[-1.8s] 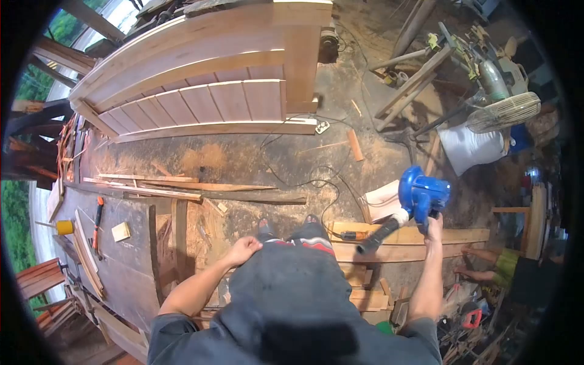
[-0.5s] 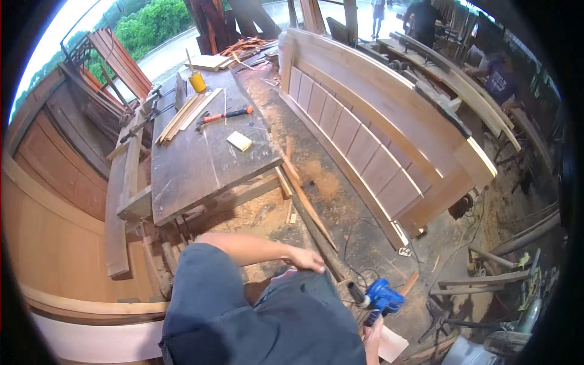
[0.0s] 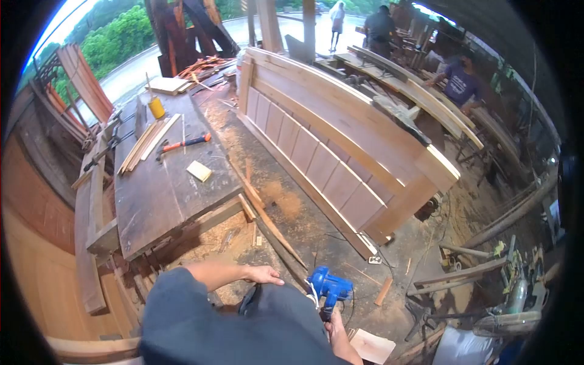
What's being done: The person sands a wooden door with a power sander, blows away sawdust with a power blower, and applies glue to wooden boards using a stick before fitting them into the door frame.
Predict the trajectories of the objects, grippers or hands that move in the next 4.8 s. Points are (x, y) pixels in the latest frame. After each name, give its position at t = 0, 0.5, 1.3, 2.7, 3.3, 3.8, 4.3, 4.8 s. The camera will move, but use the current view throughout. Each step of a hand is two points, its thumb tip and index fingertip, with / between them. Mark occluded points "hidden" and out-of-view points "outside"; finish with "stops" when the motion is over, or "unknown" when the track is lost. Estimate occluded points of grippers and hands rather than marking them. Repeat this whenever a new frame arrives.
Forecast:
blue power blower: (329, 287) (328, 286) (319, 281) (394, 329) (357, 318) (336, 307) (339, 300) (335, 293)
black blower nozzle with taped end: hidden hidden hidden (334, 293) (339, 288) (313, 279) (330, 276) (296, 250)
left hand: (284, 283)/(278, 286) (288, 270)/(282, 275) (284, 263)/(278, 268) (324, 301)/(342, 292) (332, 299)/(351, 286) (310, 292)/(320, 280) (330, 291)/(336, 278) (301, 268)/(312, 259)
right hand: (328, 303)/(325, 305) (329, 300)/(327, 302) (320, 293)/(318, 294) (383, 342)/(383, 338) (361, 333)/(358, 332) (349, 316)/(346, 319) (334, 312)/(339, 312) (342, 305)/(356, 298)

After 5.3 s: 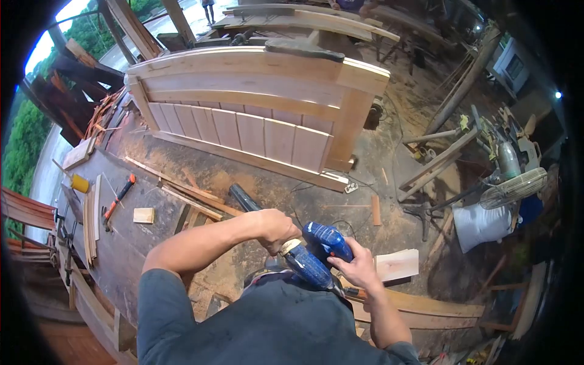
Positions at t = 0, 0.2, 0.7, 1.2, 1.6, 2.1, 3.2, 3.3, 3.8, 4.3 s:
blue power blower: (317, 255) (316, 258) (325, 247) (308, 244) (316, 238) (316, 244) (330, 232) (331, 231) (365, 245) (360, 247)
black blower nozzle with taped end: (261, 218) (259, 225) (297, 177) (289, 167) (286, 171) (289, 183) (289, 262) (289, 268) (349, 280) (331, 271)
left hand: (271, 249)/(287, 240) (270, 263)/(295, 255) (276, 165)/(260, 135) (305, 177)/(304, 182) (299, 180)/(300, 180) (308, 192)/(305, 194) unknown
right hand: (330, 257)/(339, 241) (330, 263)/(331, 247) (347, 255)/(350, 241) (323, 248)/(329, 242) (329, 253)/(335, 243) (335, 251)/(336, 241) unknown

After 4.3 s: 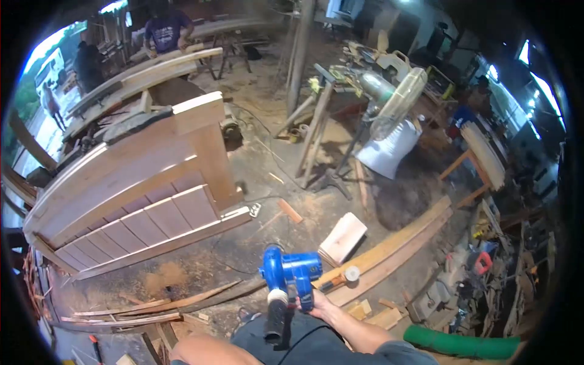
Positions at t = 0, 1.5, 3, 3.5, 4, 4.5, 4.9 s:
blue power blower: (289, 270) (304, 268) (345, 245) stops
black blower nozzle with taped end: (276, 317) (295, 241) (350, 223) stops
left hand: outside (314, 257)/(305, 253) (292, 313)/(288, 311) (226, 344)/(225, 344) (192, 333)/(194, 334) (171, 287)/(172, 289) (140, 253)/(142, 256)
right hand: (299, 287)/(295, 288) (318, 265)/(320, 267) (314, 280)/(315, 280) (280, 270)/(281, 269) (249, 291)/(251, 290) (239, 266)/(244, 267) (196, 224)/(201, 224)

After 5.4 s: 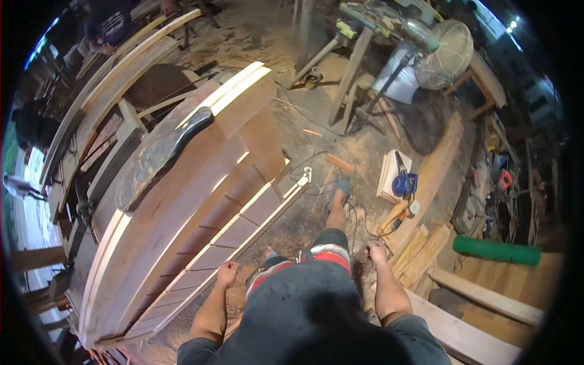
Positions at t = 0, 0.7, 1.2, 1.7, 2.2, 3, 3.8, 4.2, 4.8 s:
long grooved wooden board with tenon: (484, 297) (484, 297) (484, 297) (484, 297) (484, 297) hidden (493, 302) hidden outside
left hand: (238, 264)/(236, 266) (324, 195)/(322, 195) (366, 173)/(363, 172) (421, 206)/(418, 207) (473, 283)/(469, 279) unknown
right hand: (366, 243)/(364, 245) (400, 239)/(397, 240) (377, 264)/(373, 269) (374, 279)/(367, 282) (410, 322)/(404, 320) unknown

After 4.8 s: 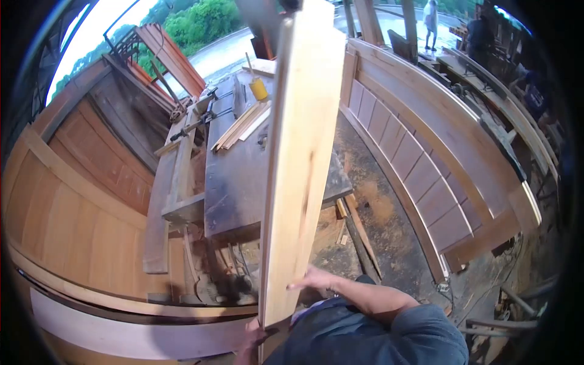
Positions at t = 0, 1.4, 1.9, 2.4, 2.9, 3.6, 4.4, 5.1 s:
long grooved wooden board with tenon: (299, 173) (318, 143) (327, 122) (305, 109) (302, 104) (306, 113) (308, 107) (304, 108)
left hand: (276, 330)/(266, 317) (292, 161)/(291, 156) (314, 141)/(299, 133) (294, 138)/(279, 135) (304, 106)/(291, 108) (295, 104)/(294, 108) stops
right hand: (289, 288)/(281, 269) (346, 110)/(347, 97) (365, 84)/(360, 74) (327, 72)/(320, 63) (322, 68)/(319, 63) (326, 72)/(330, 73) (310, 74)/(316, 74) (268, 79)/(262, 77)

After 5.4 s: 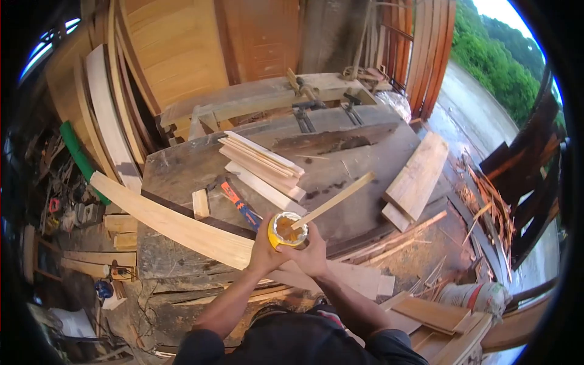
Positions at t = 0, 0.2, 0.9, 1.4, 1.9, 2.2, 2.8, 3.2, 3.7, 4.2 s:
yellow glue jar: (287, 232) (273, 238) (216, 253) (250, 282) (324, 261) (336, 249) (353, 229) (354, 207) (399, 207) (340, 207)
thin wooden glue stick: (332, 201) (332, 226) (262, 223) (311, 249) (406, 287) (438, 292) (476, 308) (503, 296) (458, 272) (415, 307)
left hand: (296, 254)/(270, 217) (280, 258)/(260, 219) (235, 274)/(198, 239) (270, 297)/(237, 270) (326, 277)/(334, 247) (339, 266)/(350, 236) (357, 239)/(365, 235) (349, 203)/(362, 206) (393, 214)/(405, 194) (349, 212)/(326, 194)
right hand: (282, 244)/(302, 218) (303, 283)/(312, 258) (360, 242)/(360, 222) (349, 261)/(348, 252) (410, 294)/(409, 283) (439, 302)/(444, 285) (467, 304)/(473, 290) (492, 298)/(501, 286) (463, 298)/(465, 289) (422, 329)/(421, 318)

